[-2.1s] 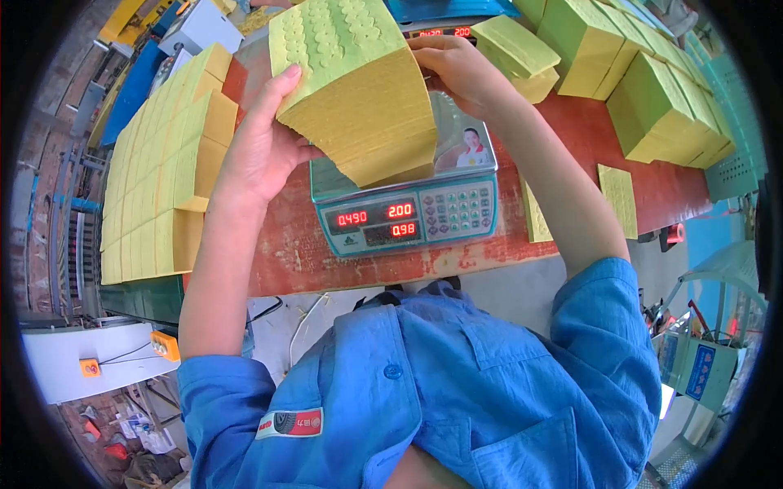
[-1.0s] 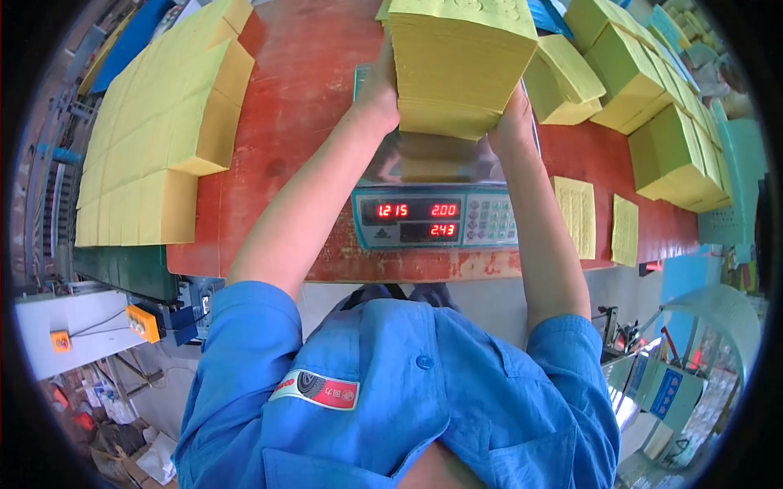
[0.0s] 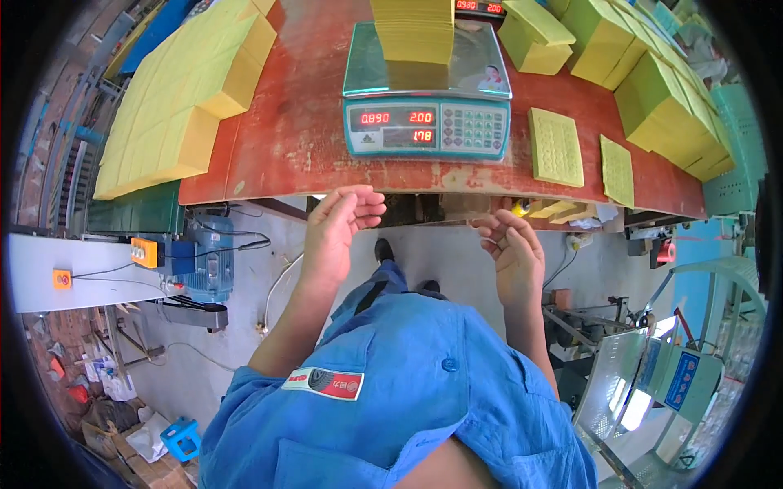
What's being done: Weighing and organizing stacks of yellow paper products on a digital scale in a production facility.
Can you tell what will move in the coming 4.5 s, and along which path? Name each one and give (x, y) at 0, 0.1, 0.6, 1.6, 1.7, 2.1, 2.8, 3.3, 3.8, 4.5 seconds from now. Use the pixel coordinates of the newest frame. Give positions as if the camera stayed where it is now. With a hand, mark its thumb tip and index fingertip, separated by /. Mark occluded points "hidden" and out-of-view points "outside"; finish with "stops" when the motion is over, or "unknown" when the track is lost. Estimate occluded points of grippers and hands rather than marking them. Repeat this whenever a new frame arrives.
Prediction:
thin bunch of yellow sheets: (557, 147) (557, 147) (557, 147) (562, 145) (563, 146) (581, 142) (536, 57) outside outside outside
left hand: (346, 194)/(367, 189) (352, 202)/(372, 198) (349, 185)/(367, 183) (545, 182)/(549, 171) (545, 179)/(547, 171) (556, 167)/(559, 164) (487, 79)/(483, 91) outside outside outside
right hand: (511, 230)/(501, 214) (512, 242)/(502, 226) (498, 229)/(489, 214) (578, 238)/(574, 225) (585, 234)/(580, 221) (596, 214)/(583, 205) (567, 116)/(564, 108) outside outside outside

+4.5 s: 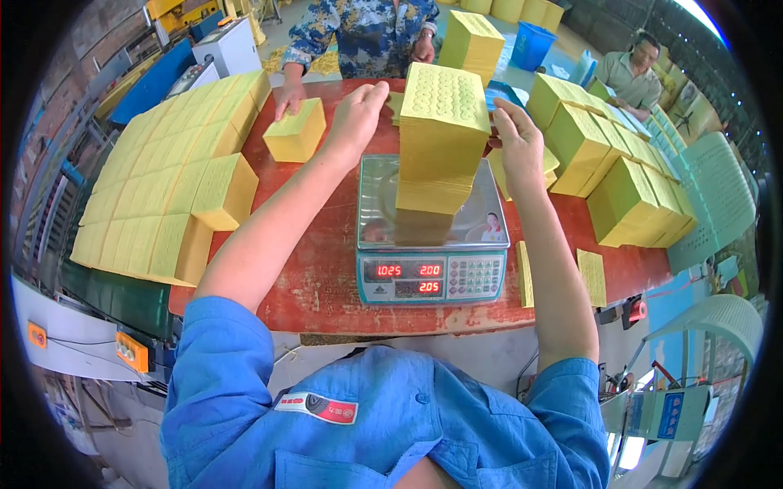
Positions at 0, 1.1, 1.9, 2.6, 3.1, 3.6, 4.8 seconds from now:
tall stack of yellow paper: (440, 141) (440, 141) (440, 141) (424, 143) (419, 163) (434, 161) (431, 160)
left hand: (388, 86)/(389, 98) (351, 114)/(358, 113) (306, 163)/(315, 162) (427, 96)/(428, 110) (406, 118)/(408, 131) (382, 137)/(399, 127) (377, 160)/(389, 124)
right hand: (496, 112)/(491, 104) (528, 154)/(510, 142) (521, 204)/(505, 191) (467, 136)/(451, 133) (470, 167)/(463, 160) (510, 169)/(503, 179) (498, 182)/(497, 169)

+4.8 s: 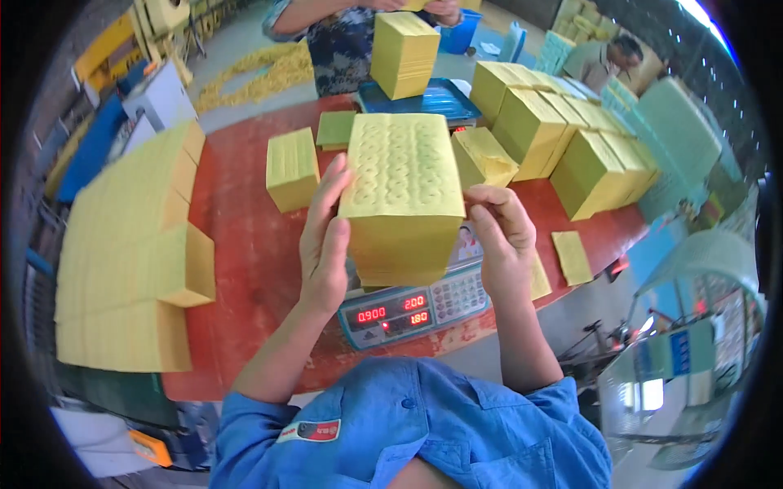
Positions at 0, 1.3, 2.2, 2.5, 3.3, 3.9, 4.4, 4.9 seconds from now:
tall stack of yellow paper: (401, 202) (444, 201) (399, 201) (395, 201) (540, 196) (548, 177) (570, 173) (569, 177)
left hand: (344, 220)/(346, 171) (426, 132)/(391, 95) (362, 166)/(370, 177) (358, 160)/(368, 172) (529, 176)/(521, 183) (565, 165)/(555, 177) (571, 162)/(559, 172) (578, 180)/(560, 149)
right hand: (477, 210)/(474, 196) (519, 263)/(511, 261) (436, 253)/(439, 227) (448, 292)/(438, 284) (567, 236)/(553, 230) (573, 222)/(558, 217) (566, 224)/(554, 227) (577, 231)/(569, 236)

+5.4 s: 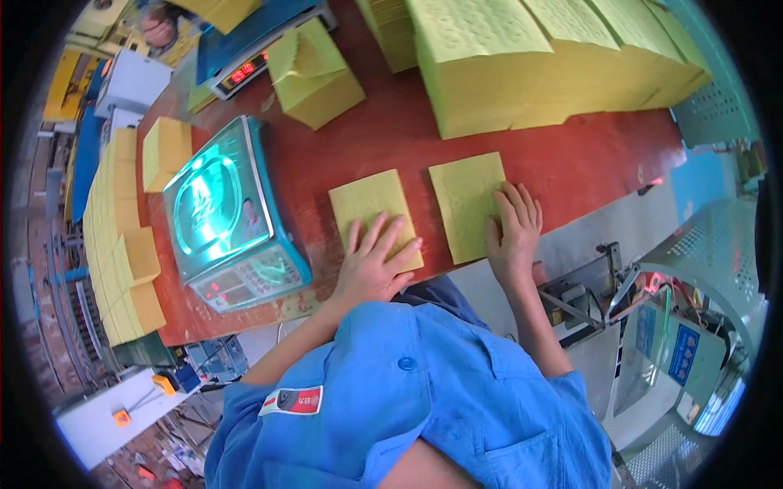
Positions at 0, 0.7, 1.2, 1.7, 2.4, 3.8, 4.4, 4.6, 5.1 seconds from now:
creased yellow paper sheet: (306, 61) (306, 61) (300, 65) (280, 76) (312, 65) stops
left hand: (407, 277)/(417, 243) (316, 336)/(313, 310) (259, 330)/(260, 315) (255, 307)/(255, 289) (265, 77)/(266, 68) (285, 66)/(287, 48) (297, 78)/(289, 54) (320, 82)/(311, 52) (202, 259)/(193, 248)
right hand: (497, 221)/(501, 196) (355, 159)/(350, 121) (315, 51)/(318, 46) (309, 104)/(291, 79) (346, 111)/(335, 89) (334, 122)/(318, 96) (315, 125)/(302, 101) (325, 114)/(312, 98) (214, 254)/(199, 257)

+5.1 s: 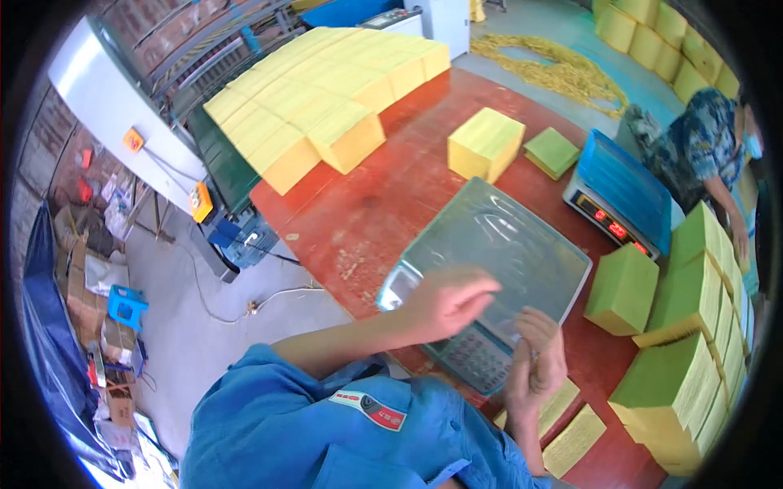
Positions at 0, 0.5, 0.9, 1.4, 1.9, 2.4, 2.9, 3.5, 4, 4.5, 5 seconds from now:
block of embossed yellow paper: (347, 137) (347, 137) (369, 144) (343, 244) (331, 270) (331, 268) (414, 252) (530, 254) (527, 256) stops
block of embossed yellow paper: (486, 144) (486, 144) (486, 144) (486, 144) (486, 144) (486, 144) (486, 144) (486, 144) (486, 144) (486, 144) (494, 161)
left hand: (484, 300)/(495, 288) (298, 160)/(303, 154) (357, 138)/(353, 121) (320, 252)/(332, 219) (311, 270)/(330, 247) (309, 240)/(327, 228) (382, 231)/(411, 230) (441, 243)/(467, 268) (469, 313)/(498, 268) (412, 227)/(427, 193) (516, 130)/(516, 116)
right hand: (525, 337)/(522, 327) (357, 172)/(366, 157) (384, 123)/(390, 128) (364, 242)/(380, 241) (343, 324)/(344, 312) (327, 303)/(331, 288) (397, 296)/(424, 288) (537, 250)/(554, 223) (522, 252)/(538, 223) (449, 266)/(449, 237) (346, 257)/(351, 253)

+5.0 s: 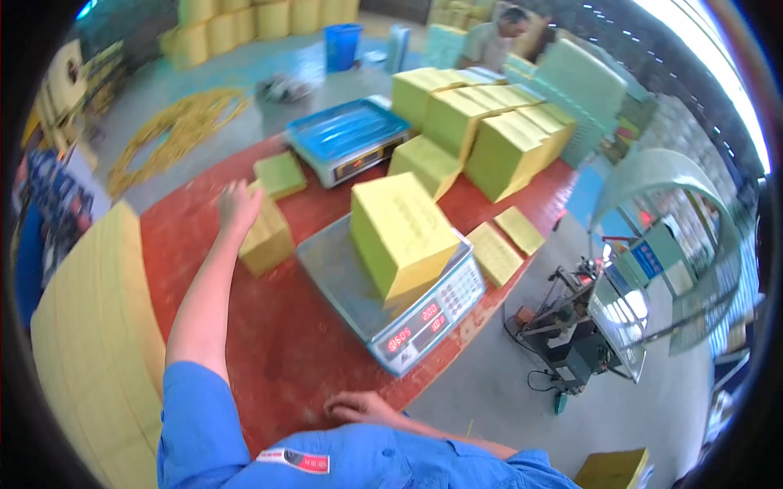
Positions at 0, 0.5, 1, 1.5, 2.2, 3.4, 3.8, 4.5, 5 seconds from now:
block of embossed yellow paper: (263, 232) (259, 247) (267, 342) (343, 401) (341, 400) (381, 434) (355, 423) (365, 420) (371, 408)
left hand: (256, 191)/(241, 183) (257, 214)/(242, 209) (262, 316)/(243, 299) (362, 385)/(346, 356) (329, 435)/(322, 417) (364, 462)/(356, 435) (318, 466)/(334, 442) (339, 458)/(331, 421) (347, 451)/(329, 418)
right hand: (334, 412)/(327, 407) (330, 407)/(322, 396) (332, 413)/(324, 406) (403, 429)/(391, 425) (406, 400)/(395, 393) (413, 419)/(397, 419) (417, 440)/(401, 418) (491, 392)/(450, 344) (515, 337)/(475, 310)

